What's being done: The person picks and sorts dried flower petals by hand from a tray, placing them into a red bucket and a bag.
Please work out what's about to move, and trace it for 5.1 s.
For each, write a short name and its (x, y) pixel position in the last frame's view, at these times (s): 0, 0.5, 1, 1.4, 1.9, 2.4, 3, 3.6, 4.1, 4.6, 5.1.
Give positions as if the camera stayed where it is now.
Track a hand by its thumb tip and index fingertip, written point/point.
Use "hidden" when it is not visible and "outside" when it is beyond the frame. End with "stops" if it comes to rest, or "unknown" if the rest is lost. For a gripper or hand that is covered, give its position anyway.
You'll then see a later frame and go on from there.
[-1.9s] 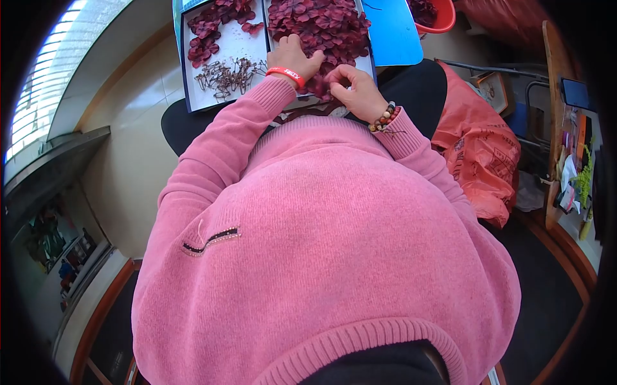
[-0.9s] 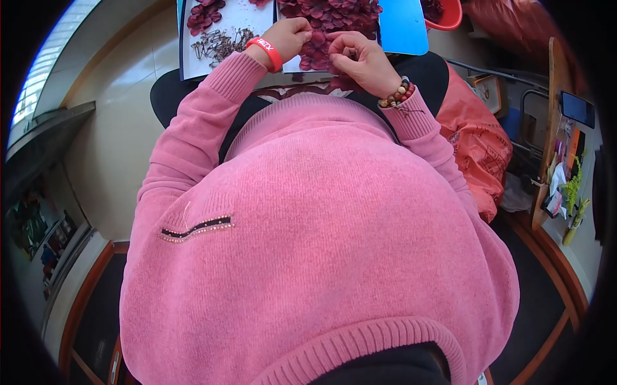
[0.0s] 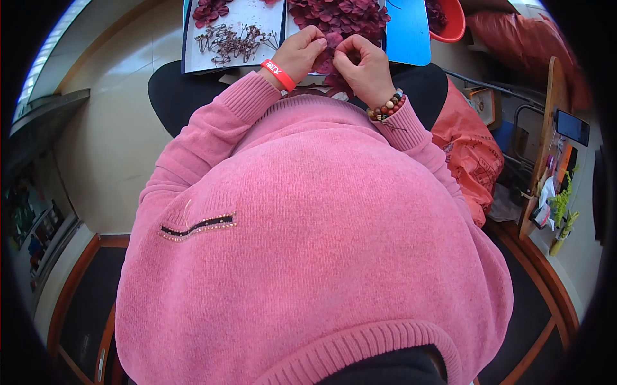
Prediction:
small burgundy petal piece: (332, 41) (332, 42) (338, 43) (347, 37) (339, 36) (322, 33) (321, 42) stops
left hand: (325, 41)/(326, 47) (327, 42)/(327, 48) (331, 51)/(335, 50) (330, 49)/(336, 40) (329, 47)/(330, 37) (319, 38)/(319, 35) (327, 49)/(324, 49) (323, 46)/(327, 49) (323, 47)/(327, 50) (324, 44)/(325, 43) (326, 44)/(331, 49)

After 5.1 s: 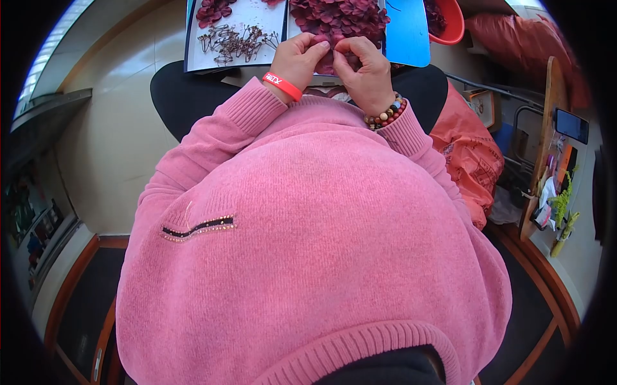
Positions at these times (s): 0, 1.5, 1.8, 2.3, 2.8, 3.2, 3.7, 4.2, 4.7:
burgundy flower sprig: (332, 65) (344, 70) (344, 69) (346, 72) (346, 71) (347, 73) (345, 73) (339, 73) (339, 79)
small burgundy petal piece: (327, 40) (343, 38) (347, 36) (346, 39) (347, 43) (349, 45) hidden hidden hidden
left hand: (327, 43)/(332, 48) (333, 53)/(336, 44) (325, 51)/(340, 40) (323, 52)/(341, 41) (325, 54)/(341, 44) (321, 48)/(339, 33) (311, 59)/(310, 55) (331, 56)/(332, 49) (318, 47)/(323, 44)
right hand: (339, 56)/(341, 48) (346, 45)/(346, 39) (349, 45)/(343, 42) (351, 47)/(345, 45) (354, 47)/(344, 46) (355, 48)/(343, 45) (354, 48)/(345, 42) (343, 45)/(338, 37) (331, 56)/(328, 56)

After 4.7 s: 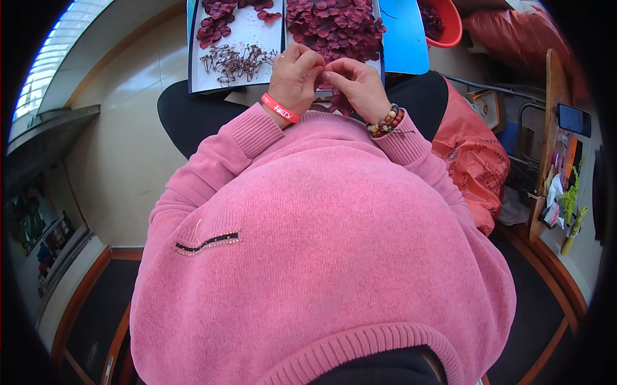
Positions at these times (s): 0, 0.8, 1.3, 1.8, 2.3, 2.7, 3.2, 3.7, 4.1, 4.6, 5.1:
burgundy flower sprig: (337, 96) (346, 78) (338, 80) (327, 80) (327, 81) (324, 83) (324, 83) (324, 82) (332, 86) (334, 92) (333, 93)
small burgundy petal piece: hidden hidden (321, 61) (319, 58) (307, 47) (321, 58) (325, 61) (325, 59) (330, 60) (337, 60) (337, 61)
left hand: (315, 66)/(320, 63) (327, 31)/(317, 34) (316, 54)/(308, 56) (306, 60)/(311, 54) (301, 54)/(305, 45) (318, 69)/(316, 70) (321, 67)/(323, 69) stops
right hand: (327, 74)/(325, 74) (347, 68)/(346, 67) (335, 66)/(334, 64) (328, 71)/(328, 70) (329, 75)/(330, 73) (328, 78)/(327, 76) (333, 73)/(333, 73) (331, 72)/(333, 70) (333, 70)/(334, 65) stops

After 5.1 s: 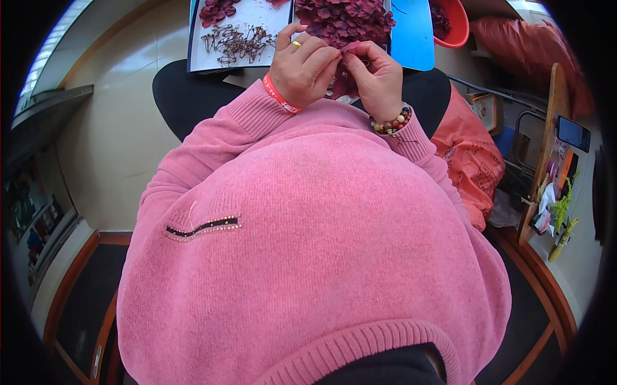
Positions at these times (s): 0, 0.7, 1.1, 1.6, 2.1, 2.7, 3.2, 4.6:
right hand: (347, 55)/(345, 55) (346, 46)/(342, 40) (345, 50)/(341, 44) (346, 53)/(342, 51) (351, 53)/(345, 51) (347, 53)/(343, 51) (353, 52)/(356, 47) (341, 60)/(336, 63)

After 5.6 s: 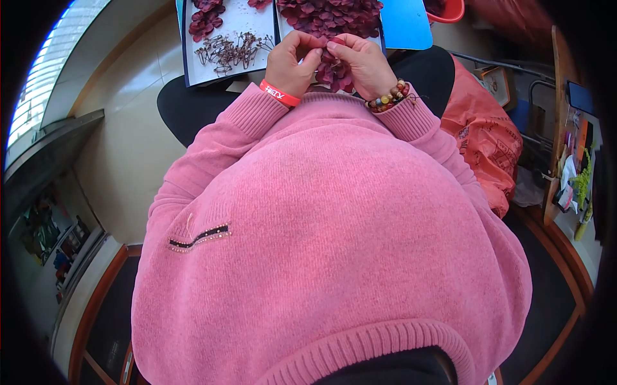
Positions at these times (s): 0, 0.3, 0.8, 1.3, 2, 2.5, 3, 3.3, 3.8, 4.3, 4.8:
burgundy flower sprig: (334, 70) (332, 69) (335, 75) (332, 74) (327, 77) (328, 76) (332, 73) (329, 70) (321, 61) (323, 57) (325, 56)
left hand: (319, 51)/(318, 43) (320, 51)/(318, 43) (318, 52)/(321, 45) (319, 53)/(319, 45) (313, 59)/(316, 51) (312, 60)/(310, 52) (299, 54)/(300, 50) (310, 57)/(312, 48) (301, 40)/(305, 38) (305, 50)/(307, 40) (313, 46)/(315, 42)
right hand: (330, 46)/(326, 45) (328, 45)/(324, 45) (329, 44)/(323, 51) (330, 43)/(321, 47) (321, 46)/(314, 49) (321, 50)/(317, 49) (341, 29)/(322, 38) (336, 32)/(318, 41) (329, 45)/(324, 42) (341, 37)/(332, 34) (345, 36)/(338, 32)

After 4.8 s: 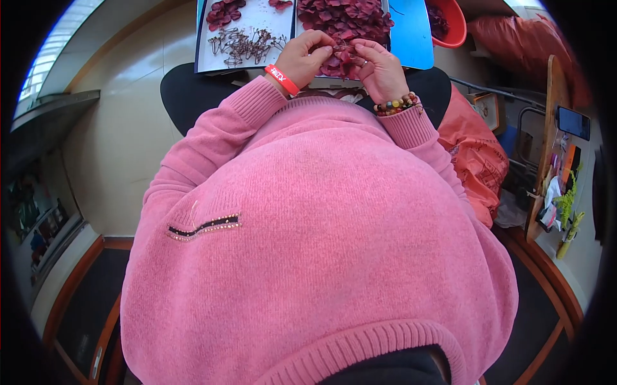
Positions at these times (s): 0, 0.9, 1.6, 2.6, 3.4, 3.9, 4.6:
burgundy flower sprig: (340, 61) (342, 63) (344, 59) (366, 69) (374, 76) (354, 75) (342, 72)
left hand: (331, 50)/(332, 47) (337, 46)/(340, 43) (335, 35)/(343, 37) (321, 27)/(321, 24) (329, 45)/(323, 34) (329, 34)/(324, 24) (329, 47)/(331, 46)
right hand: (361, 45)/(355, 41) (346, 60)/(346, 54) (358, 48)/(356, 39) (370, 46)/(368, 44) (370, 53)/(368, 52) (353, 56)/(351, 55) (342, 54)/(342, 55)

